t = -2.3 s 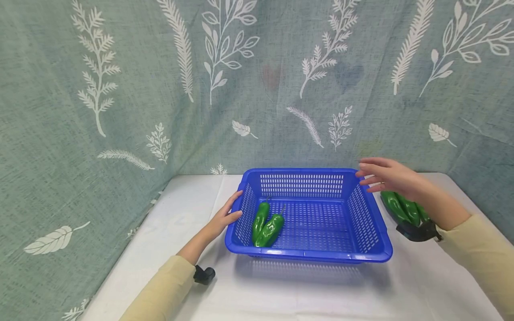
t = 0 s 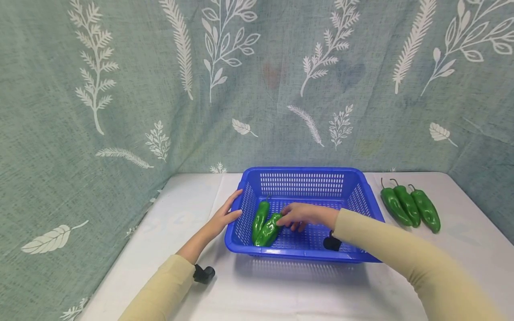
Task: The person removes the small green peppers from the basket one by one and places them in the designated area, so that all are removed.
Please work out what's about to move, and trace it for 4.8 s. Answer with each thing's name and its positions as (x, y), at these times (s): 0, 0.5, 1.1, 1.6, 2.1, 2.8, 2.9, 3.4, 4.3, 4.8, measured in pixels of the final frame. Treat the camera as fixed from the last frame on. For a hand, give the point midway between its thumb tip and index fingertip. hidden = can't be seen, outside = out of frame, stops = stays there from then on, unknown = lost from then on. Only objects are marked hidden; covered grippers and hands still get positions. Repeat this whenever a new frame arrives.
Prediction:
green pepper: (270, 230) (268, 229) (266, 226) (264, 225) (260, 227) (259, 226) (262, 225) (278, 215) (328, 193) (369, 197)
right hand: (269, 220) (265, 217) (260, 212) (257, 213) (254, 215) (253, 214) (255, 212) (270, 199) (318, 172) (357, 174)

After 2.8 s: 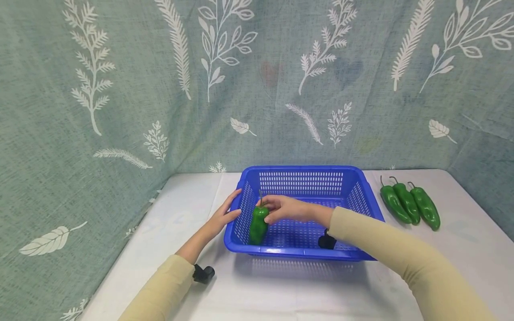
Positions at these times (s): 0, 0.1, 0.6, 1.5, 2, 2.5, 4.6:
green pepper: (258, 226) (261, 225) (277, 215) (327, 192) (369, 195) (412, 204) (431, 263)
right hand: (252, 214) (254, 211) (269, 198) (316, 171) (356, 172) (400, 182) (415, 236)

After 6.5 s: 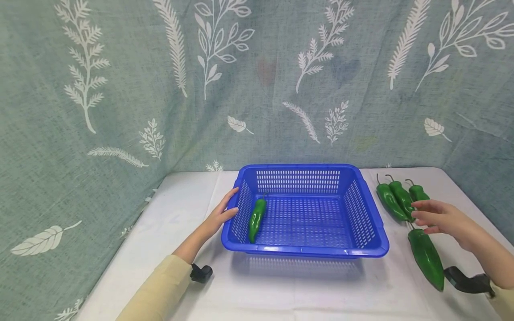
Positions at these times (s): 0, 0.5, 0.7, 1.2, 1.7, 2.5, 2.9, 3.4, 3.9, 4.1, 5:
right hand: (401, 209) (371, 192) (358, 187) (333, 178) (310, 176) (279, 188) (268, 193) (257, 196) (251, 201) (249, 204) (245, 206)

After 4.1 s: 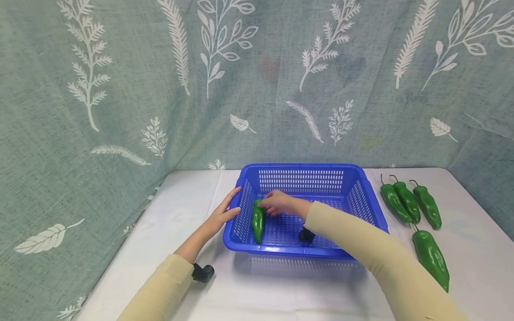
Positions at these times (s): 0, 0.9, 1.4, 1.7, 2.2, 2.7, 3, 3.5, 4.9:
green pepper: (258, 220) (255, 221) (265, 217) (282, 210) (303, 210) (324, 214) (342, 215) (375, 212) (447, 226)
right hand: (251, 204) (247, 205) (255, 197) (272, 190) (293, 188) (315, 189) (333, 189) (370, 186) (446, 203)

